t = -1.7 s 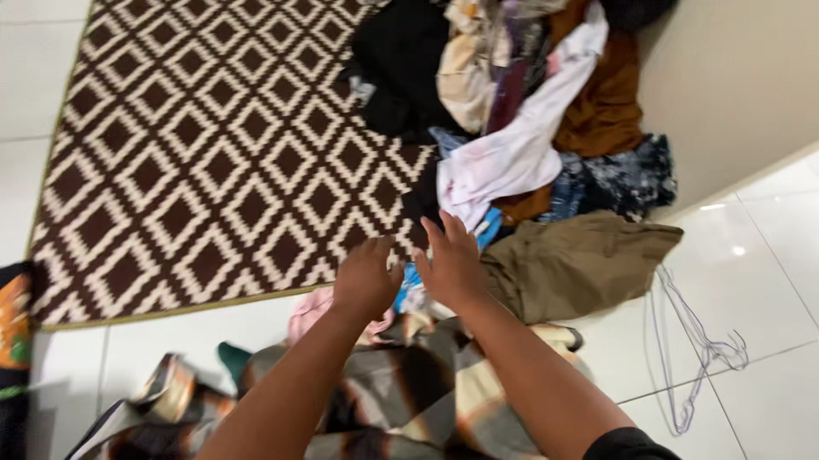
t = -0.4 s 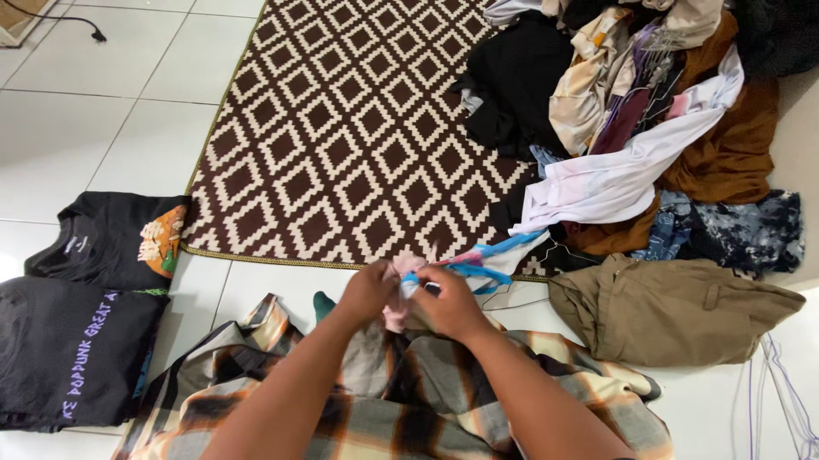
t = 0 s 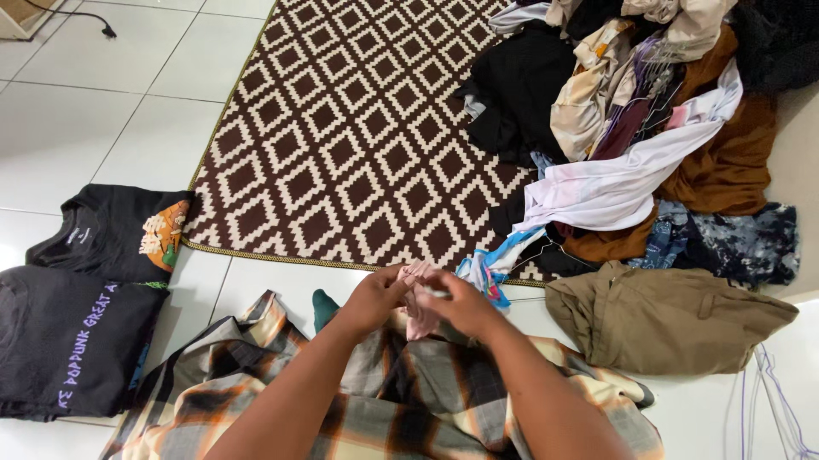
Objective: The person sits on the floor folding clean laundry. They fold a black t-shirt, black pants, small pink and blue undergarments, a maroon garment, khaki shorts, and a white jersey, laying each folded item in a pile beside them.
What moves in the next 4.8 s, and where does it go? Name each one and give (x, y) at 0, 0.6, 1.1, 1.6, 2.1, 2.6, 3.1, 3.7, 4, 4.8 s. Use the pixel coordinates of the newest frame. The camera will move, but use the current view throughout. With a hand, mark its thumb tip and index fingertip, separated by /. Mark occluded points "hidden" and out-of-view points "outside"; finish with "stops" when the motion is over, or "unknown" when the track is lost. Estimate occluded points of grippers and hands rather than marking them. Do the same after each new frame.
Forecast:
pink underwear: (420, 299) (421, 292) (409, 296) (435, 316) (434, 281) (408, 258) (408, 255) (440, 250) (438, 251) (389, 270)
left hand: (410, 278)/(420, 284) (369, 275)/(374, 267) (331, 246)/(344, 250) (344, 246)/(367, 251) (373, 297)/(361, 292) (319, 247)/(325, 241) (342, 213)/(333, 217) (344, 246)/(358, 244) (357, 242)/(338, 261) (358, 190)/(362, 182)
right hand: (432, 294)/(433, 278) (458, 267)/(459, 261) (463, 296)/(450, 298) (475, 301)/(483, 316) (508, 236)/(517, 227) (494, 254)/(494, 245) (480, 251)/(496, 245) (518, 235)/(519, 221) (526, 242)/(532, 241) (452, 389)/(438, 379)

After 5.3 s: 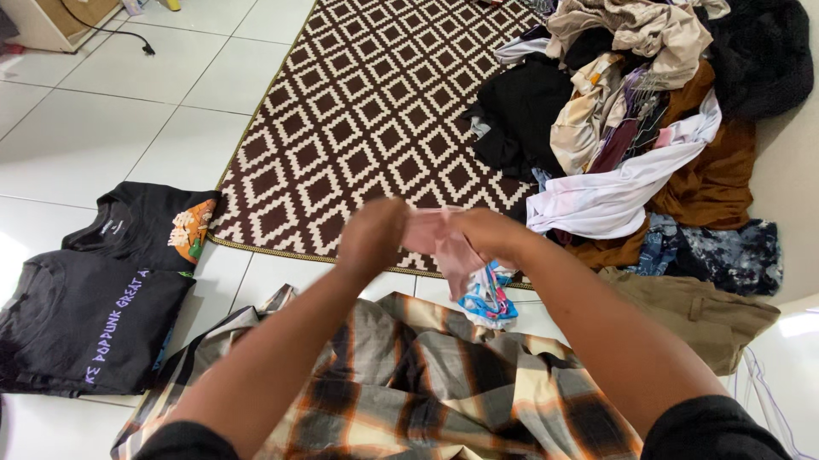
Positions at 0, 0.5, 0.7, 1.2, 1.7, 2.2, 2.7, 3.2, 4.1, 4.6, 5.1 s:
pink underwear: (442, 243) (426, 271) (432, 255) (409, 244) (364, 263) (262, 227) (251, 221) (240, 238) stops
blue cartoon-print underwear: (488, 296) (488, 296) (488, 296) (488, 296) (488, 296) (488, 296) (488, 296) (488, 296) (490, 299) (447, 324) (462, 330)
white jersey with pink trim: (621, 189) (621, 189) (621, 189) (621, 189) (621, 189) (621, 189) (621, 189) (621, 189) (621, 189) (621, 189) (618, 230)
left hand: (405, 211)/(405, 218) (400, 227)/(431, 236) (410, 254)/(433, 261) (400, 242)/(409, 246) (343, 260)/(355, 256) (236, 221)/(238, 213) (263, 237)/(245, 212) (413, 303)/(411, 285) (421, 341)/(418, 329) (426, 322)/(435, 325) (435, 332)/(434, 338)
right hand: (441, 232)/(437, 246) (449, 241)/(431, 242) (453, 218)/(447, 219) (400, 296)/(401, 282) (371, 240)/(374, 246) (283, 222)/(284, 223) (273, 233)/(281, 221) (482, 298)/(493, 283) (464, 322)/(468, 314) (425, 355)/(427, 348) (525, 240)/(524, 256)

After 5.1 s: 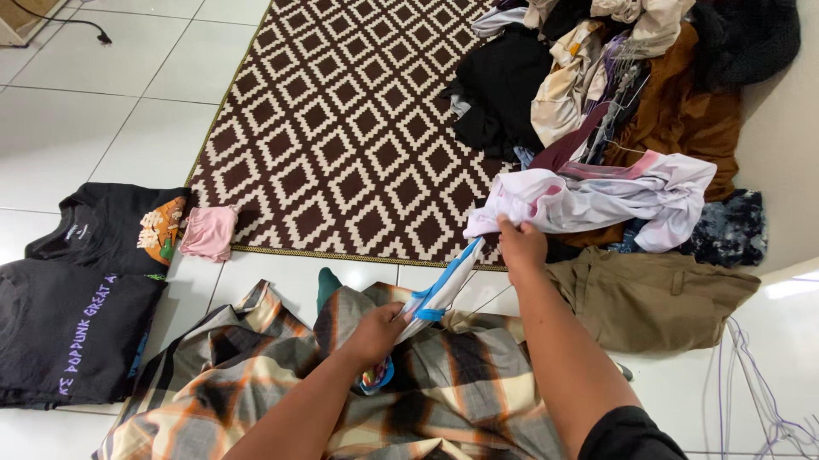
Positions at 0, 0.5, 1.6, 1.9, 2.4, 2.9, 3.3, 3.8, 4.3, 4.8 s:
blue cartoon-print underwear: (422, 310) (474, 242) (502, 227) (495, 227) (504, 236) (505, 234) (498, 226) (457, 241) (401, 234) (399, 235)
white jersey with pink trim: (595, 201) (613, 201) (622, 197) (623, 196) (621, 197) (618, 195) (617, 199) (614, 201) (594, 204) (603, 204)
thin wire hanger: (493, 298) (493, 298) (476, 287) (475, 287) (482, 291) (498, 291) (500, 294) (460, 287) (482, 234) (446, 227)
left hand: (413, 314)/(413, 320) (482, 238)/(468, 209) (511, 202)/(504, 200) (503, 195)/(487, 191) (518, 215)/(509, 212) (515, 207)/(509, 210) (504, 203)/(496, 201) (461, 208)/(454, 206) (387, 203)/(389, 198) (397, 203)/(408, 192)
right hand: (502, 216)/(502, 232) (517, 215)/(516, 239) (542, 215)/(530, 205) (516, 230)/(524, 199) (533, 211)/(532, 217) (524, 207)/(532, 206) (548, 222)/(548, 219) (467, 258)/(466, 249) (456, 248)/(463, 250) (414, 291)/(416, 288)

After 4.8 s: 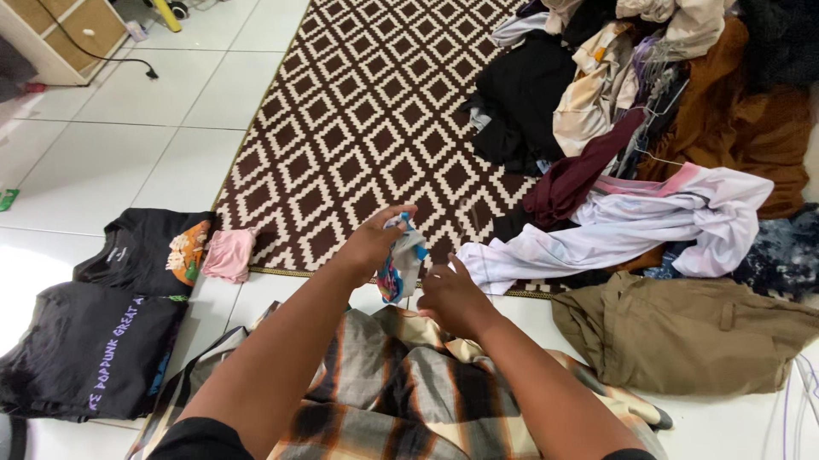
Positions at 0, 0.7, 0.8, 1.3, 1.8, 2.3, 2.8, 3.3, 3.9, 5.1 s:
blue cartoon-print underwear: (401, 262) (378, 318) (397, 326) (603, 286) (776, 436) (769, 417) (512, 308) (362, 324) (373, 311) (419, 358)
thin wire hanger: (458, 249) (425, 242) (425, 237) (629, 228) outside outside hidden hidden hidden hidden
left hand: (404, 226)/(417, 214) (421, 279)/(418, 268) (432, 270)/(431, 263) (597, 231)/(609, 232) outside (798, 390)/(816, 389) (509, 279)/(524, 266) (319, 282)/(328, 263) (273, 285)/(280, 269) (370, 356)/(354, 320)
right hand: (423, 316)/(425, 312) (435, 279)/(433, 282) (464, 263)/(452, 265) (627, 340)/(690, 302) outside (817, 448)/outside (556, 319)/(557, 309) (416, 315)/(410, 285) (492, 277)/(497, 260) (464, 332)/(494, 290)

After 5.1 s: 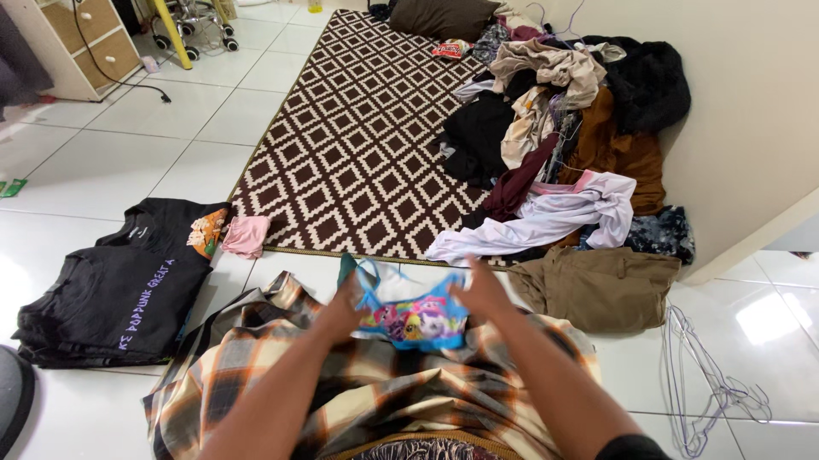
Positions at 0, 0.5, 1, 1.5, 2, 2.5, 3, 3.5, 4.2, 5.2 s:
blue cartoon-print underwear: (409, 310) (405, 313) (405, 311) (411, 264) (420, 227) (432, 227) (415, 241) (393, 261) (422, 244) (416, 217)
left hand: (370, 308)/(356, 284) (370, 332)/(379, 320) (377, 293)/(372, 281) (333, 267)/(338, 244) (337, 220)/(337, 205) (336, 225)/(359, 221) (344, 232)/(329, 228) (335, 206)/(331, 206) (393, 223)/(389, 220) (407, 232)/(419, 233)
right hand: (446, 286)/(466, 257) (439, 313)/(442, 310) (432, 319)/(435, 303) (485, 238)/(485, 240) (514, 187)/(508, 189) (504, 176)/(510, 173) (504, 224)/(499, 223) (459, 322)/(458, 326) (412, 218)/(429, 235) (433, 196)/(410, 186)

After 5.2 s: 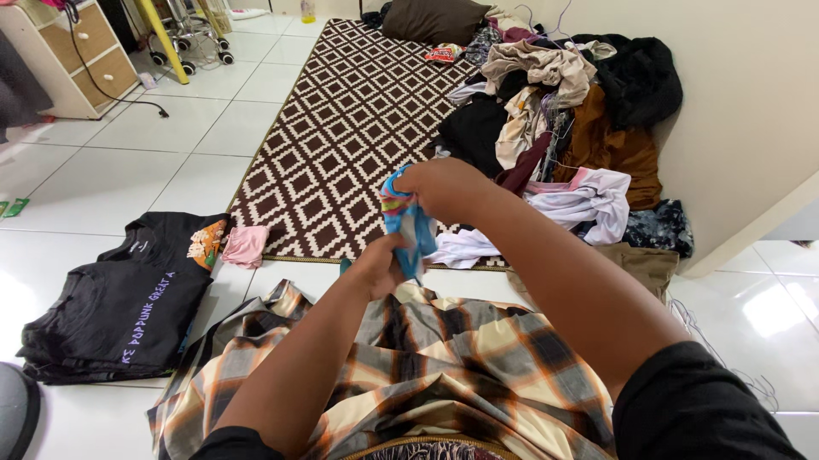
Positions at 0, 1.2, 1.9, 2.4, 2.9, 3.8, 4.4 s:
blue cartoon-print underwear: (407, 224) (386, 233) (315, 220) (255, 202) (247, 203) (271, 211) (271, 211)
left hand: (401, 238)/(414, 239) (379, 229)/(390, 232) (304, 228)/(306, 230) (247, 212)/(244, 212) (257, 223)/(250, 211) (457, 271)/(451, 252) (484, 240)/(479, 226)
right hand: (424, 202)/(401, 193) (387, 274)/(396, 267) (328, 223)/(329, 218) (269, 209)/(274, 206) (269, 220)/(282, 209) (528, 249)/(531, 250) (546, 224)/(545, 225)

